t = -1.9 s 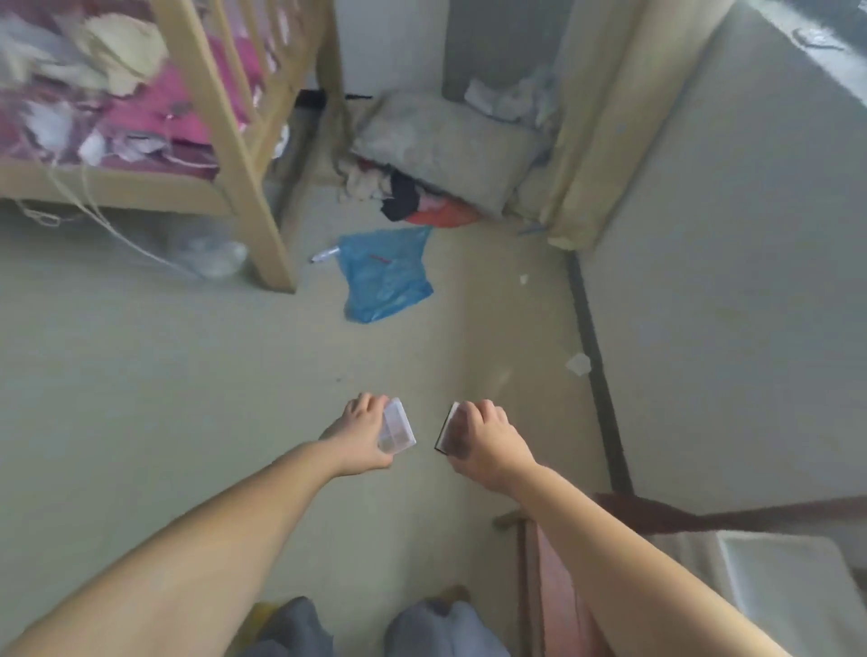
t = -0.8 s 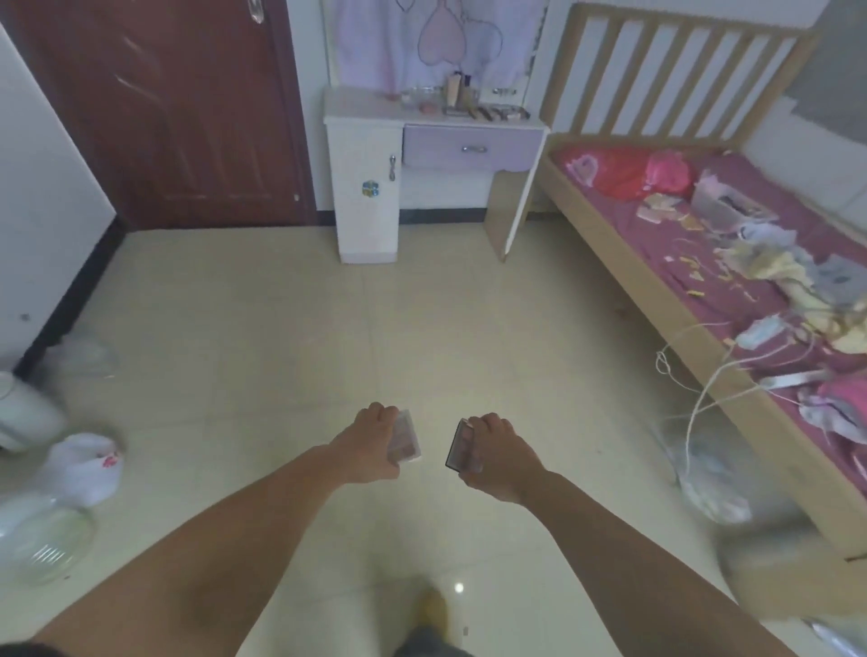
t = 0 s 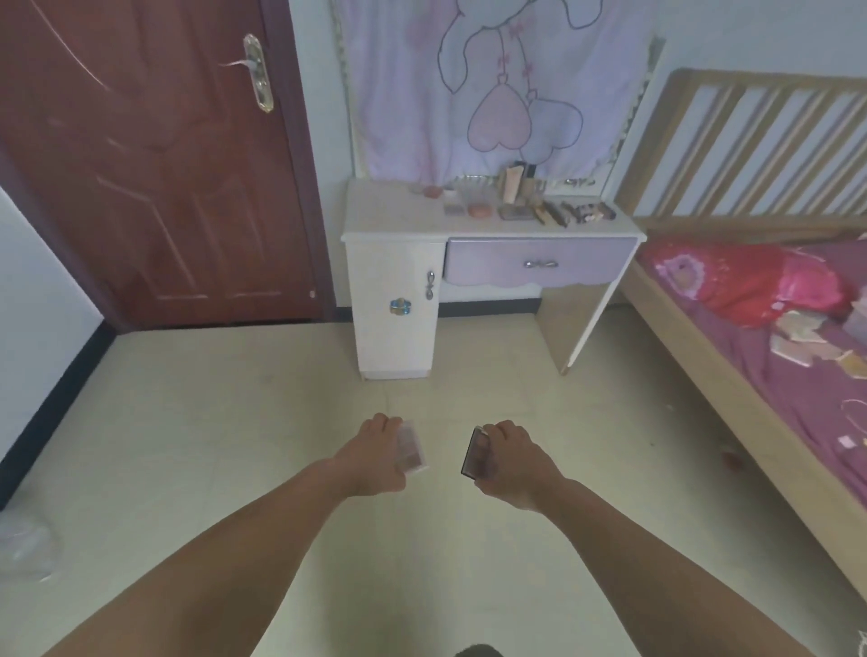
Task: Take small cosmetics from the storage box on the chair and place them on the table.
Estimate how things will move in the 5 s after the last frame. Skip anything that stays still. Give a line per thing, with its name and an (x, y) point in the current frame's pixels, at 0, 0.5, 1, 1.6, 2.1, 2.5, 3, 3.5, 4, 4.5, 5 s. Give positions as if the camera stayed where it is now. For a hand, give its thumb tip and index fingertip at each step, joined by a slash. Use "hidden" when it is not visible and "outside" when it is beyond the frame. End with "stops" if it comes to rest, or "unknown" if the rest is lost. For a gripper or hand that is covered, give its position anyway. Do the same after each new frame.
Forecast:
clear-lidded white eyeshadow palette: (409, 448) (436, 266) (411, 208) (408, 208) hidden hidden hidden hidden hidden hidden hidden
black nine-pan eyeshadow palette: (477, 455) (479, 254) (437, 194) (421, 196) (426, 189) (426, 189) hidden hidden hidden hidden hidden
left hand: (401, 472)/(400, 421) (433, 276)/(428, 256) (409, 213)/(407, 200) (406, 214)/(406, 200) (459, 183)/(463, 181) (501, 254)/(527, 253) (436, 442)/(474, 461) outside unknown
right hand: (479, 476)/(483, 428) (480, 278)/(482, 257) (438, 214)/(440, 202) (424, 213)/(422, 200) (472, 181)/(485, 183) (493, 251)/(526, 284) (392, 437)/(422, 520) outside unknown

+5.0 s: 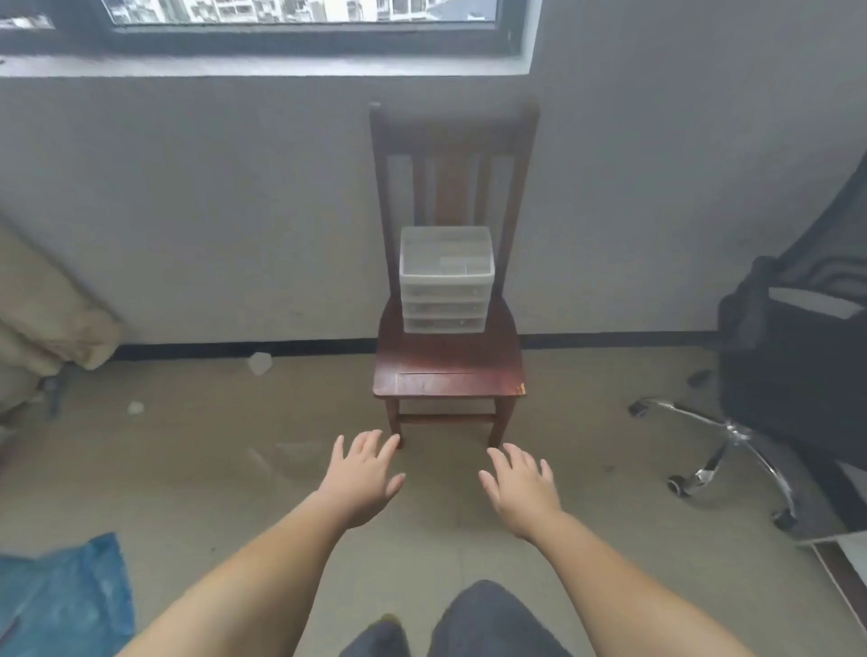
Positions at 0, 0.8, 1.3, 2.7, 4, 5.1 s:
tan four-pan eyeshadow palette: hidden hidden (430, 302) (425, 379) (357, 340) hidden
silver mirrored powder compact: hidden hidden (460, 331) (460, 363) (389, 320) hidden
clear plastic drawer: (444, 324) (452, 319) (455, 335) (443, 322) (440, 285) hidden
left hand: (403, 466)/(394, 427) (411, 299)/(424, 273) (412, 304)/(423, 273) (425, 380)/(423, 359) (373, 349)/(338, 335) unknown
right hand: (485, 467)/(492, 445) (447, 330)/(446, 330) (446, 356)/(446, 349) (458, 369)/(463, 367) (397, 329)/(387, 309) unknown

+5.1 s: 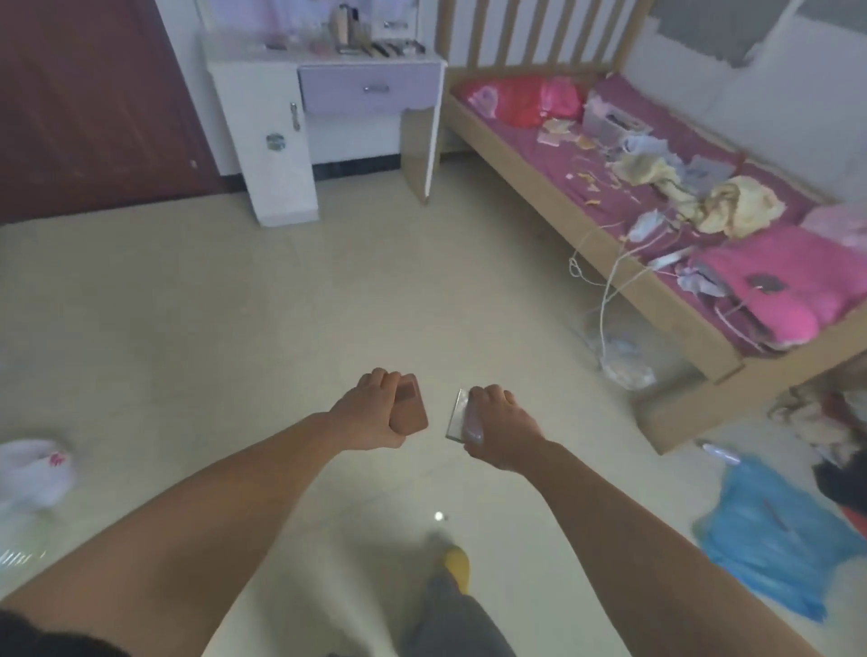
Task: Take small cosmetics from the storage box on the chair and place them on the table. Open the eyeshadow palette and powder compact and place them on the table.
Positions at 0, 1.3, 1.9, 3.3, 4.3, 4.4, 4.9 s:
tan four-pan eyeshadow palette: (408, 405) (253, 112) (236, 60) (223, 36) (212, 25) stops
silver mirrored powder compact: (463, 417) (283, 105) (265, 54) hidden (257, 43) stops
left hand: (403, 434)/(401, 381) (253, 119)/(246, 102) (238, 64)/(230, 53) (219, 27)/(228, 34) (205, 22)/(212, 27) (205, 30)/(214, 31) (203, 34)/(203, 37)
right hand: (470, 435)/(476, 395) (290, 116)/(290, 105) (271, 63)/(272, 56) (227, 40)/(218, 30) (222, 18)/(217, 15) (219, 21)/(216, 20) (228, 21)/(230, 25)

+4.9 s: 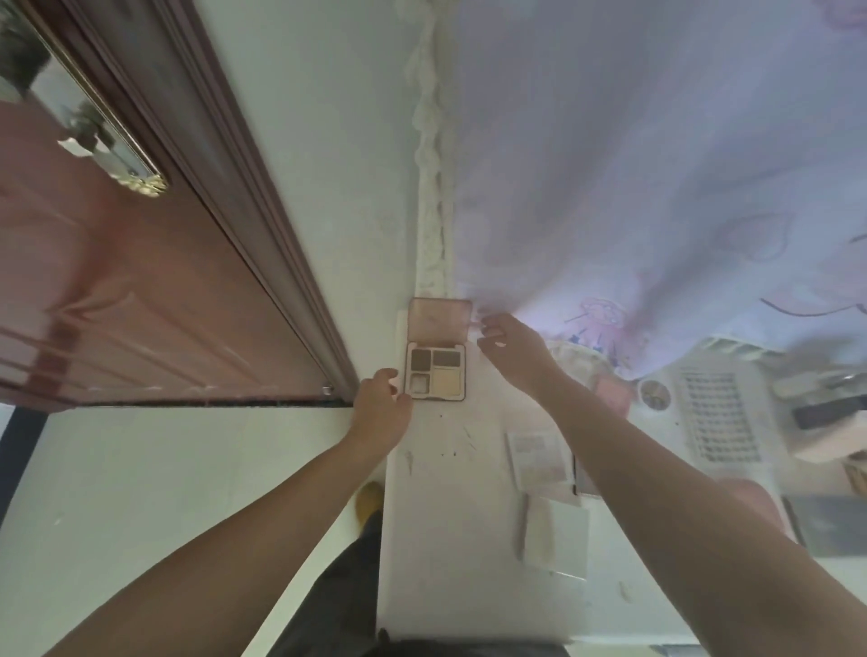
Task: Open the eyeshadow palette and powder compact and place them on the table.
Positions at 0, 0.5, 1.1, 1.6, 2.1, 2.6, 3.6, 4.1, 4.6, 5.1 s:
clear-lidded white eyeshadow palette: (538, 458) (538, 458) (538, 458) (538, 458) (538, 458) (538, 458) (531, 456) (528, 456) (547, 458) (524, 405)
silver mirrored powder compact: (557, 535) (551, 540) (543, 529) (522, 516) (540, 520) (540, 530) (428, 452) stops
left hand: (400, 390)/(397, 370) (519, 532)/(539, 513) (530, 485)/(562, 479) (508, 457)/(537, 460) (519, 458)/(560, 462) (518, 463)/(571, 485) (394, 452)/(413, 432) (493, 488)/(504, 454) (517, 434)/(561, 445) (496, 393)/(536, 396)
right hand: (480, 338)/(480, 326) (568, 619)/(569, 560) (512, 556)/(530, 514) (502, 550)/(508, 498) (495, 525)/(509, 481) (531, 463)/(537, 450) (451, 401)/(454, 412) (539, 491)/(527, 443) (547, 493)/(542, 445) (552, 359)/(542, 358)

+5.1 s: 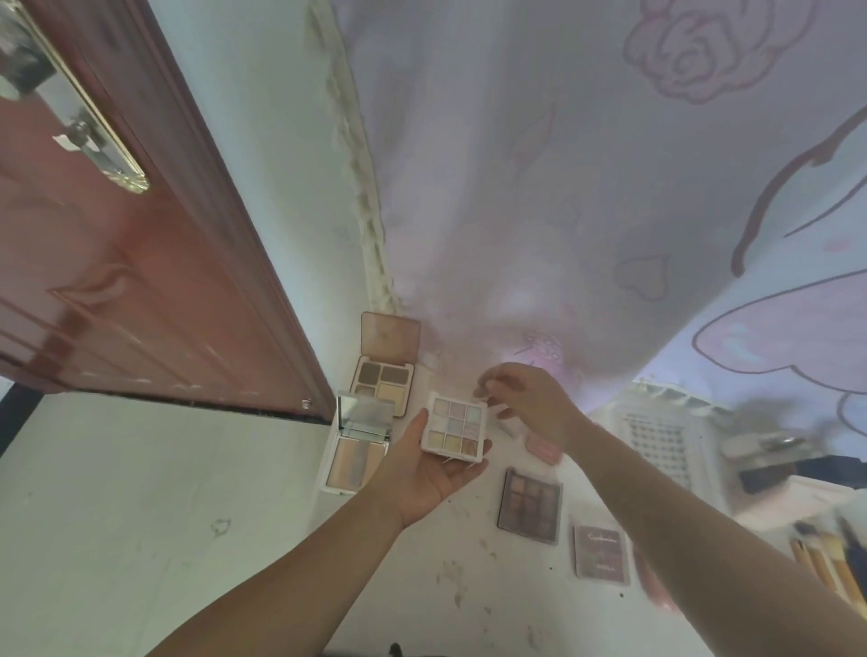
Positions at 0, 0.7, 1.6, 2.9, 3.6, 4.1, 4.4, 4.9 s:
clear-lidded white eyeshadow palette: (454, 427) (442, 389) stops
black nine-pan eyeshadow palette: (530, 505) (530, 505) (446, 534) (331, 558) stops
small pink blush compact: (542, 448) (542, 448) (542, 448) (542, 448) (544, 432) (513, 486) (463, 499) (415, 465)
left hand: (429, 412)/(468, 420) (434, 409)/(438, 406) (422, 512)/(465, 522) (313, 530)/(337, 515) (530, 449)/(539, 450) (496, 467)/(526, 485) (446, 482)/(479, 495) (410, 485)/(414, 479)
right hand: (489, 386)/(479, 384) (472, 357)/(470, 353) (429, 577)/(434, 513) (410, 478)/(412, 472) (547, 450)/(555, 452) (510, 509)/(499, 468) (480, 448)/(472, 454) (428, 418)/(423, 424)

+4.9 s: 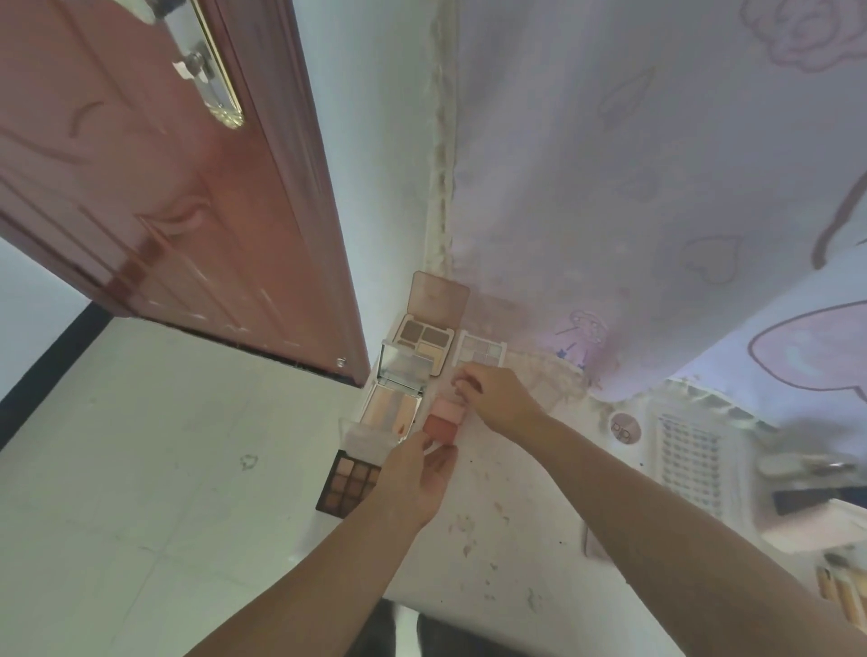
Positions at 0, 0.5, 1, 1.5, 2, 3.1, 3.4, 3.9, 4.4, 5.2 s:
tiny clear square eyeshadow case: (541, 392) (539, 391) (553, 410) (562, 411) (570, 404) (524, 363) stops
small round cosmetic pot: (623, 431) (623, 431) hidden hidden hidden hidden (625, 429) (600, 436) (567, 461) (508, 437)
round printed pot lid: (625, 428) (625, 428) (625, 428) hidden hidden hidden (623, 427) (602, 431) (575, 457) (533, 401)
left hand: (436, 438)/(441, 433) (501, 443)/(511, 448) (539, 404)/(558, 412) (548, 401)/(565, 410) (556, 384)/(581, 398) (515, 390)/(528, 389) (569, 425)/(570, 427) (585, 426)/(607, 442) (581, 434)/(589, 474) (527, 448)/(505, 409)
right hand: (462, 380)/(456, 386) (533, 402)/(547, 386) (550, 425)/(553, 410) (560, 426)/(559, 408) (566, 419)/(570, 404) (541, 348)/(539, 353) (631, 399)/(613, 401) (589, 433)/(592, 408) (578, 476)/(563, 429) (527, 411)/(536, 381)

